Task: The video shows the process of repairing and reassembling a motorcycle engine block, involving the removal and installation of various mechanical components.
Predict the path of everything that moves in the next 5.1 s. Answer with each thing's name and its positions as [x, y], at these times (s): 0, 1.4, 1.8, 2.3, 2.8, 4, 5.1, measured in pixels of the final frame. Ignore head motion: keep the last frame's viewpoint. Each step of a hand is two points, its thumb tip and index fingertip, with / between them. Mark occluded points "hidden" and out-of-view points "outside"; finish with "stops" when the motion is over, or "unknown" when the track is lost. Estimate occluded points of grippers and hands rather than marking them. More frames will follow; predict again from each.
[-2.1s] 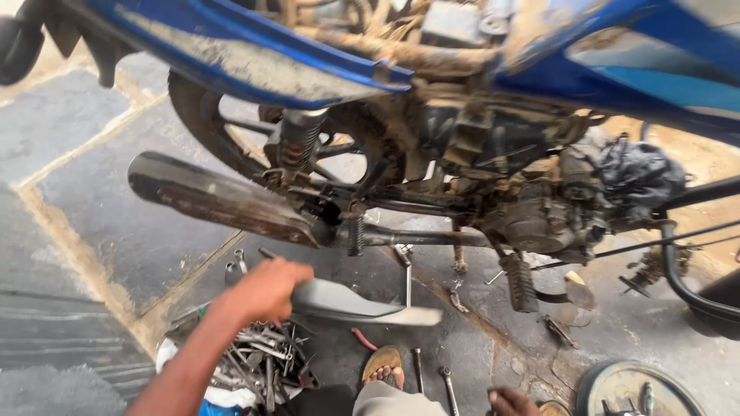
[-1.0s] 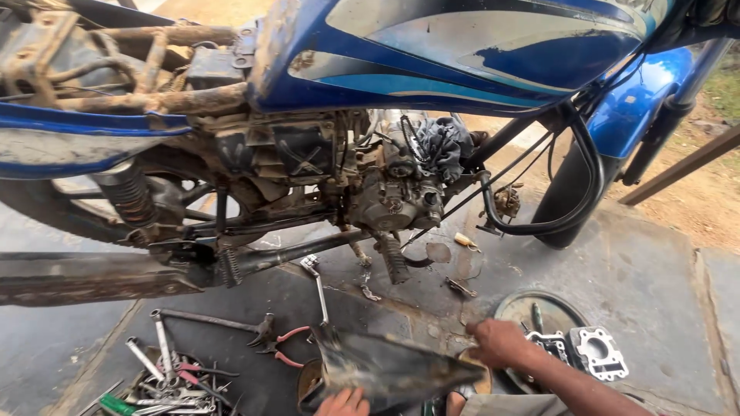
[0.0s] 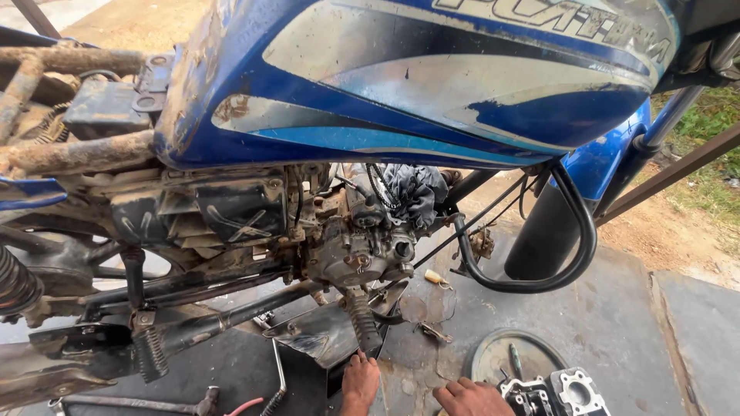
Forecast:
grey plastic side panel: [330, 335] [366, 326] [355, 330] [361, 320] [359, 315] [363, 307] [381, 300]
left hand: [370, 368]/[365, 363] [340, 345]/[336, 343] [331, 346]/[329, 343] [345, 347]/[346, 348] [359, 352]/[354, 348] [352, 347]/[347, 335] [374, 328]/[368, 322]

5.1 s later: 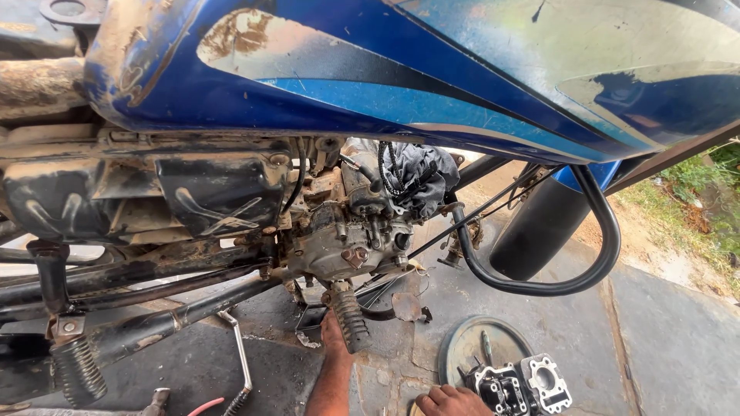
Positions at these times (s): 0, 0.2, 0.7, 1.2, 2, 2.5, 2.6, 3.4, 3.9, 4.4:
T-handle socket wrench: hidden hidden outside outside outside outside outside outside [295, 396] [296, 404]
left hand: [347, 324]/[342, 317] [348, 337]/[336, 315] outside/[323, 402] outside outside outside outside [307, 323]/[313, 323] [302, 319]/[303, 298] [304, 319]/[308, 305]
right hand: [424, 412]/[423, 399] [423, 414]/[423, 401] outside/[394, 406] outside outside outside unknown

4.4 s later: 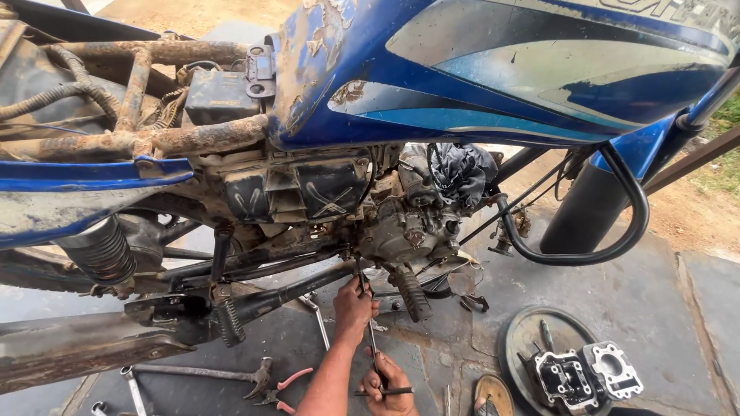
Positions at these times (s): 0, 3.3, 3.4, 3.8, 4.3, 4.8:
right hand: [381, 354]/[367, 350] [342, 347]/[353, 348] [341, 347]/[352, 348] [344, 333]/[347, 334] [344, 323]/[355, 323] [341, 315]/[354, 315]

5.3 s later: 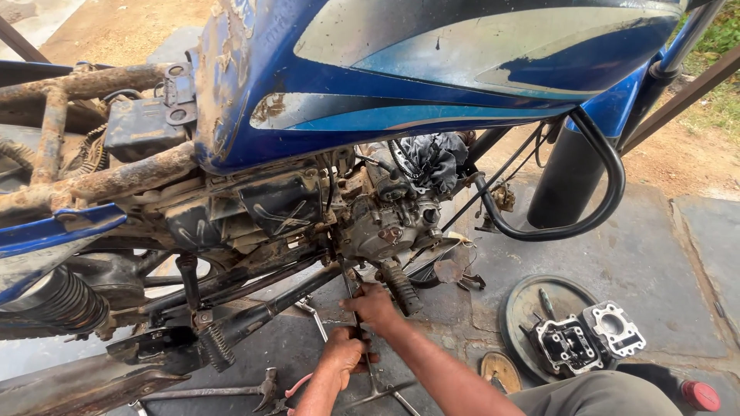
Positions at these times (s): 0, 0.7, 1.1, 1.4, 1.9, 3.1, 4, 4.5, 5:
T-handle socket wrench: [358, 326] [359, 324] [359, 313] [359, 327] [357, 321] [369, 338] [352, 352] [368, 318] [364, 312]
left hand: [364, 347]/[370, 339] [364, 338]/[371, 329] [367, 322]/[371, 311] [366, 330]/[371, 317] [367, 329]/[373, 321] [374, 338]/[382, 339] [357, 347]/[365, 348] [374, 308]/[380, 316] [370, 308]/[377, 313]
right hand: [339, 305]/[350, 304] [341, 300]/[356, 294] [350, 296]/[349, 294] [346, 290]/[347, 293] [338, 284]/[350, 289] [361, 287]/[366, 281] [347, 267]/[353, 258] [406, 326]/[389, 329] [405, 384]/[393, 375]

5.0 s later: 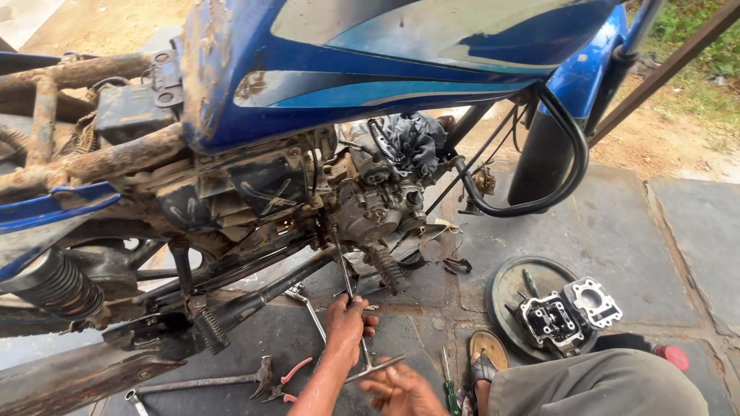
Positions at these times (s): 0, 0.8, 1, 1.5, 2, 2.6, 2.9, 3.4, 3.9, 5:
left hand: [359, 296]/[365, 301] [364, 286]/[370, 294] [369, 294]/[365, 305] [359, 298]/[364, 291] [371, 310]/[371, 311] [378, 307]/[376, 309] [373, 307]/[376, 307] [377, 304]/[376, 302] stops
right hand: [394, 368]/[382, 360] [360, 355]/[358, 321] [373, 360]/[363, 320] [340, 273]/[334, 270] [333, 271]/[350, 269] [332, 272]/[346, 265] [349, 263]/[346, 265] [349, 255]/[340, 257] [341, 258]/[349, 260] [328, 263]/[353, 258]

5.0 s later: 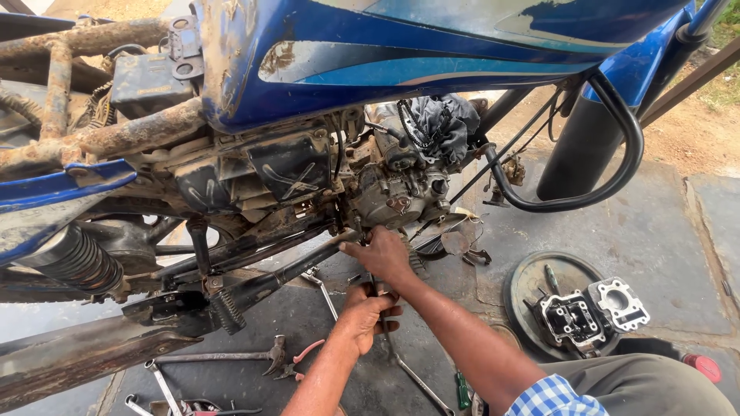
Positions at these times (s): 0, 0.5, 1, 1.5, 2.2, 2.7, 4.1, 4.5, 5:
T-handle socket wrench: [376, 291] [358, 295] [359, 332] [388, 306] [406, 291] [406, 286] [398, 282] [386, 281] [392, 283]
left hand: [398, 294]/[390, 293] [372, 297]/[377, 299] [365, 329]/[365, 330] [391, 293]/[396, 298] [373, 227]/[373, 218] [374, 225]/[373, 219] [376, 265]/[388, 270] [382, 307]/[394, 305] [385, 312]/[387, 302]
right hand: [344, 250]/[370, 246] [359, 210]/[351, 216] [397, 318]/[403, 320] [453, 359]/[416, 366] [428, 334]/[426, 321] [422, 322]/[419, 309] [410, 321]/[411, 301] [424, 326]/[388, 302] [411, 298]/[392, 307]

